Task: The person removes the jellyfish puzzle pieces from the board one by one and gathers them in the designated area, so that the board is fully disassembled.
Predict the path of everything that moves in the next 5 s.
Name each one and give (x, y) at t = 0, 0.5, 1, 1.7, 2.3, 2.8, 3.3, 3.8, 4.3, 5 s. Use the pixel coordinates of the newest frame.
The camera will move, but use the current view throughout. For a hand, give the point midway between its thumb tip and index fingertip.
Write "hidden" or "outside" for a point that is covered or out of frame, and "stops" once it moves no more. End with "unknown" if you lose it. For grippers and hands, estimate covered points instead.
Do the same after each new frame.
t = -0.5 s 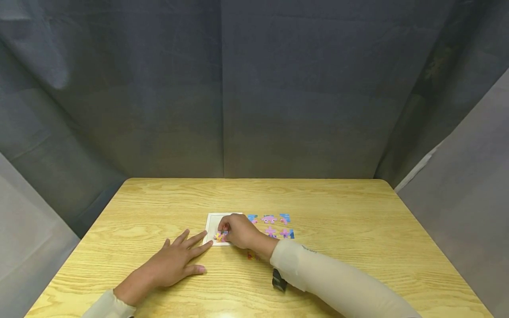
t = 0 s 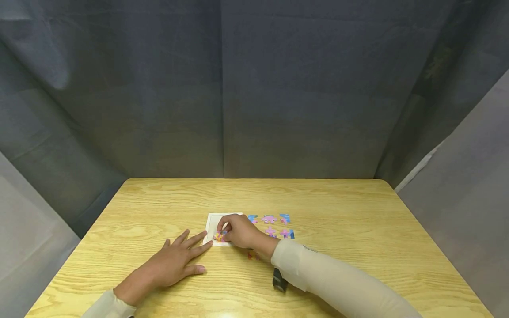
yellow and pink puzzle edge piece: (220, 237) (221, 236) (227, 235) (243, 236) (257, 240) (267, 246) (271, 253) (272, 254) stops
right hand: (230, 235) (230, 232) (236, 230) (252, 232) (266, 235) (275, 239) (280, 246) (281, 247) (281, 246) (259, 234)

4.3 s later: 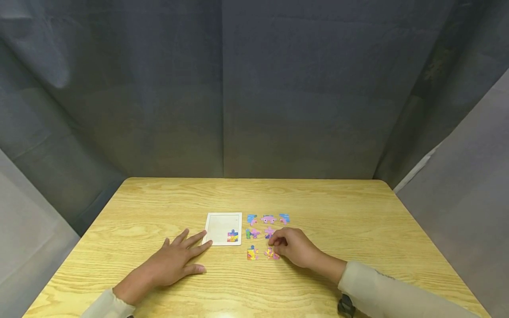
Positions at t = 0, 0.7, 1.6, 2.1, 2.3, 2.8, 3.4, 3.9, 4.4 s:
blue, pink and yellow puzzle corner piece: (232, 237) (232, 237) (232, 237) (232, 237) (232, 237) (233, 234) (235, 234) (245, 234) (258, 234)
right hand: (280, 246) (258, 234) (239, 234) (239, 233) (239, 233) (236, 234) (239, 231) (249, 230) (263, 229)

